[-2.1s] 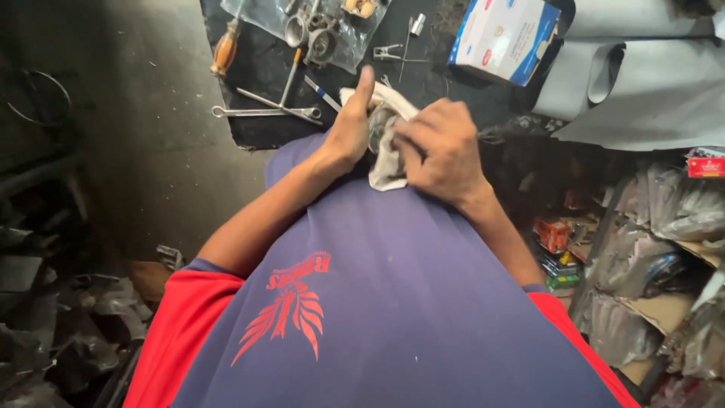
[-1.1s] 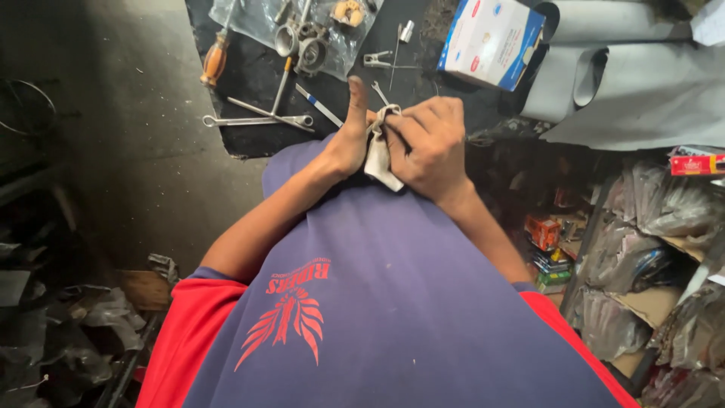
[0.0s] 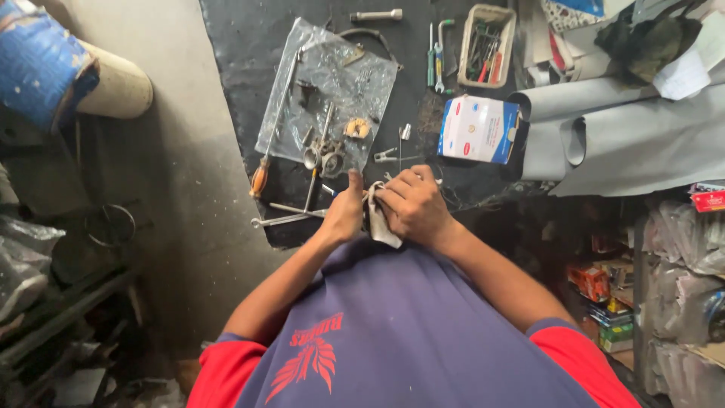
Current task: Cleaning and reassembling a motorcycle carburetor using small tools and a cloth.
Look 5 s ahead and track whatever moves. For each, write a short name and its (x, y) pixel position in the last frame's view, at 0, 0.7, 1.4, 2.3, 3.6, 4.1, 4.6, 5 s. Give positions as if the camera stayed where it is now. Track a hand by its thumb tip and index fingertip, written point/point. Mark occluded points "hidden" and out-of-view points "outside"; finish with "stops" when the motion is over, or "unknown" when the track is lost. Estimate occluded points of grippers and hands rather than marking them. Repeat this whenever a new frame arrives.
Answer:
off-white cloth rag: (382, 221) (413, 209) (387, 173) (573, 216) (489, 126) stops
round metal float bowl: hidden (355, 190) hidden (287, 184) (368, 82) (366, 75) stops
black diaphragm with carburetor slide: (306, 93) (306, 93) (306, 93) (306, 93) (306, 93) (306, 93) (316, 74) (386, 92)
left hand: (351, 173)/(375, 211) (319, 148)/(378, 165) (366, 184)/(359, 166) (257, 173)/(277, 161) (352, 143)/(327, 127) (311, 98)/(285, 85) (323, 86)/(287, 64) (384, 97)/(340, 56)
right hand: (381, 202)/(380, 195) (420, 186)/(421, 178) (381, 185)/(388, 185) (619, 198)/(613, 186) (379, 94)/(378, 100) (392, 101)/(393, 106) (394, 100)/(394, 100) (376, 101)/(373, 84)

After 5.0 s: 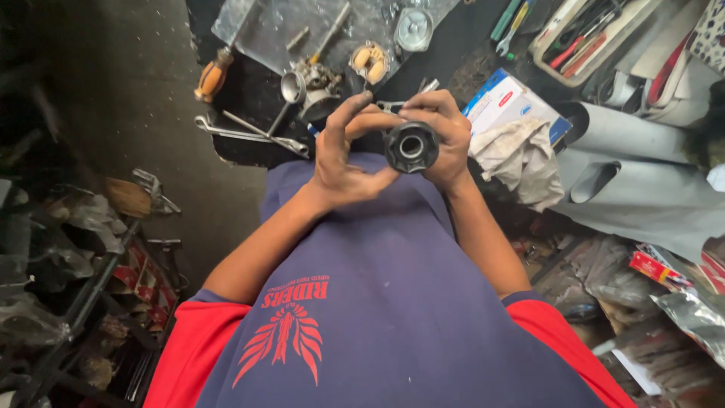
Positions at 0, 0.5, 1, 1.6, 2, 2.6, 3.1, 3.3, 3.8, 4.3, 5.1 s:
black diaphragm with carburetor slide: (411, 146) (399, 178) (388, 186) (373, 224) (335, 262) (323, 280) (339, 259) (343, 250) (332, 242) (325, 245) (348, 265)
orange screwdriver handle: (212, 77) (212, 77) (212, 77) (212, 77) (212, 77) (212, 77) (212, 77) (212, 77) (212, 77) (251, 116) (341, 206)
left hand: (404, 157)/(365, 91) (393, 191)/(363, 127) (377, 202)/(356, 129) (367, 238)/(334, 181) (325, 278)/(297, 222) (308, 293)/(321, 265) (332, 269)/(337, 241) (338, 260)/(338, 233) (340, 254)/(327, 226) (332, 254)/(320, 228) (344, 279)/(354, 257)
right hand: (397, 128)/(405, 108) (376, 171)/(386, 162) (376, 185)/(381, 171) (359, 211)/(365, 203) (330, 240)/(334, 232) (313, 262)/(324, 258) (354, 207)/(356, 186) (326, 182)/(321, 168) unknown

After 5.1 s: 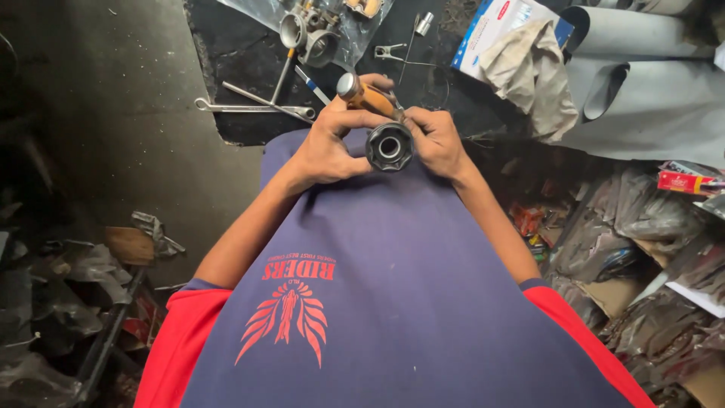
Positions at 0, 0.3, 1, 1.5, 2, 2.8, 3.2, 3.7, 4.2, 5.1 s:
black diaphragm with carburetor slide: (390, 146) (394, 148) (399, 137) (405, 146) (393, 144) (398, 148) (399, 149) (397, 147) stops
long steel screwdriver shaft: hidden hidden (584, 171) (554, 168) (586, 114) (569, 186) (571, 196) (575, 202) (569, 182) (453, 76)
left hand: (387, 166)/(395, 132) (391, 163)/(395, 131) (400, 152)/(402, 120) (405, 163)/(409, 129) (396, 164)/(396, 126) (401, 168)/(399, 131) (401, 164)/(398, 132) (401, 162)/(399, 131) (399, 163)/(399, 130) (394, 156)/(398, 126)
right hand: (403, 122)/(396, 125) (394, 141)/(402, 145) (643, 128)/(641, 130) (536, 118)/(538, 75) (554, 118)/(547, 114) (440, 165)/(467, 153) (428, 166)/(457, 155) (424, 160)/(441, 157) (434, 156)/(451, 151) (442, 107)/(450, 99)

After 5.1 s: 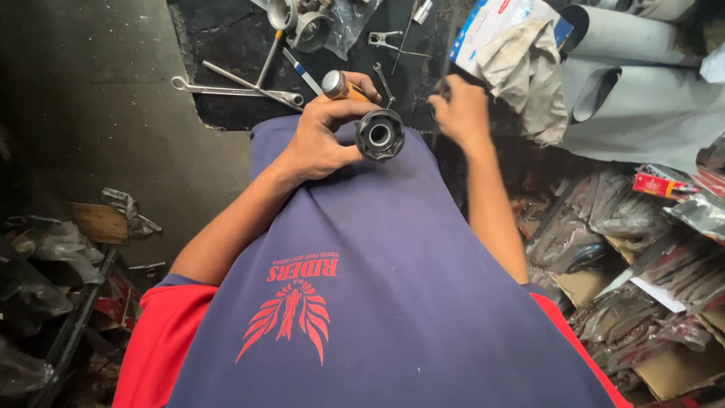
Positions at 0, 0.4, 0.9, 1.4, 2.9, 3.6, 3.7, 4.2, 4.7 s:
black diaphragm with carburetor slide: (379, 135) (371, 127) (395, 102) (353, 100) (379, 182) (389, 184) (388, 180) (406, 147) (428, 128)
orange screwdriver handle: (343, 88) (329, 83) (385, 58) (316, 50) (367, 125) (371, 127) (369, 124) (351, 96) (353, 62)
long steel screwdriver shaft: (446, 62) (438, 44) (458, 61) stops
left hand: (379, 148)/(383, 116) (370, 144)/(372, 108) (372, 98)/(374, 87) (355, 123)/(355, 75) (374, 208)/(391, 168) (381, 206)/(399, 164) (382, 199)/(398, 156) (368, 145)/(370, 136) (375, 116)/(376, 113)
right hand: (434, 94)/(442, 86) (423, 82)/(435, 76) (388, 57)/(365, 59) (417, 61)/(377, 56) (442, 170)/(431, 153) (417, 190)/(400, 164) (406, 181)/(397, 157) (427, 147)/(415, 132) (423, 169)/(430, 109)

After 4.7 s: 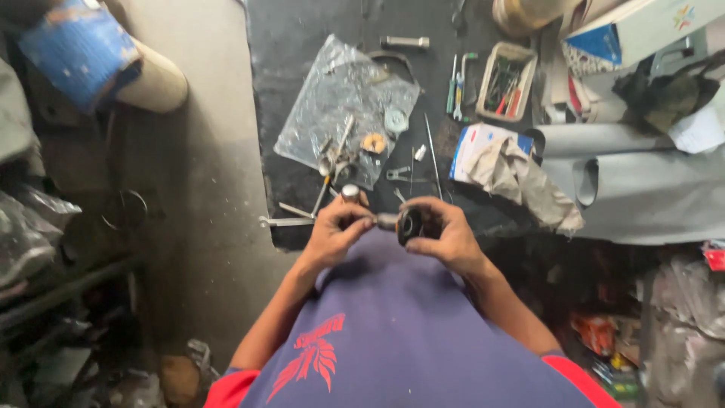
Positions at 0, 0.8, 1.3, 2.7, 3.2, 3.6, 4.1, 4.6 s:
black diaphragm with carburetor slide: (406, 224) (389, 233) (402, 216) (390, 191) (341, 175) (357, 198) (376, 203) (376, 211)
orange screwdriver handle: (351, 196) (358, 199) (361, 195) (360, 160) (341, 183) (368, 225) (380, 236) (382, 243)
thin metal jet needle: hidden hidden hidden hidden hidden (415, 201) (408, 200) (410, 215)
left hand: (371, 225)/(371, 223) (370, 229)/(373, 226) (386, 230)/(384, 216) (389, 197)/(387, 172) (312, 161)/(339, 164) (332, 181)/(364, 190) (348, 189)/(384, 205) (350, 197)/(386, 211)
right hand: (407, 249)/(403, 212) (399, 241)/(393, 217) (402, 206)/(381, 203) (387, 178)/(365, 170) (409, 171)/(388, 177) (439, 195)/(407, 191) (449, 205)/(420, 195) (427, 222)/(419, 189)

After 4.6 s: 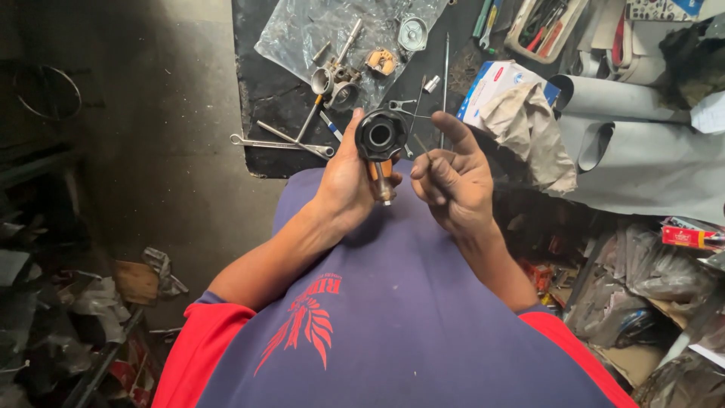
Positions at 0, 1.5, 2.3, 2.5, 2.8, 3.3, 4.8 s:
black diaphragm with carburetor slide: (381, 135) (381, 140) (390, 145) stops
thin metal jet needle: (423, 146) (424, 162) (395, 152) hidden hidden hidden hidden
right hand: (443, 158)/(440, 114) (434, 189)/(428, 165) (403, 161)/(408, 152) (396, 163)/(403, 149) (390, 162)/(391, 149) stops

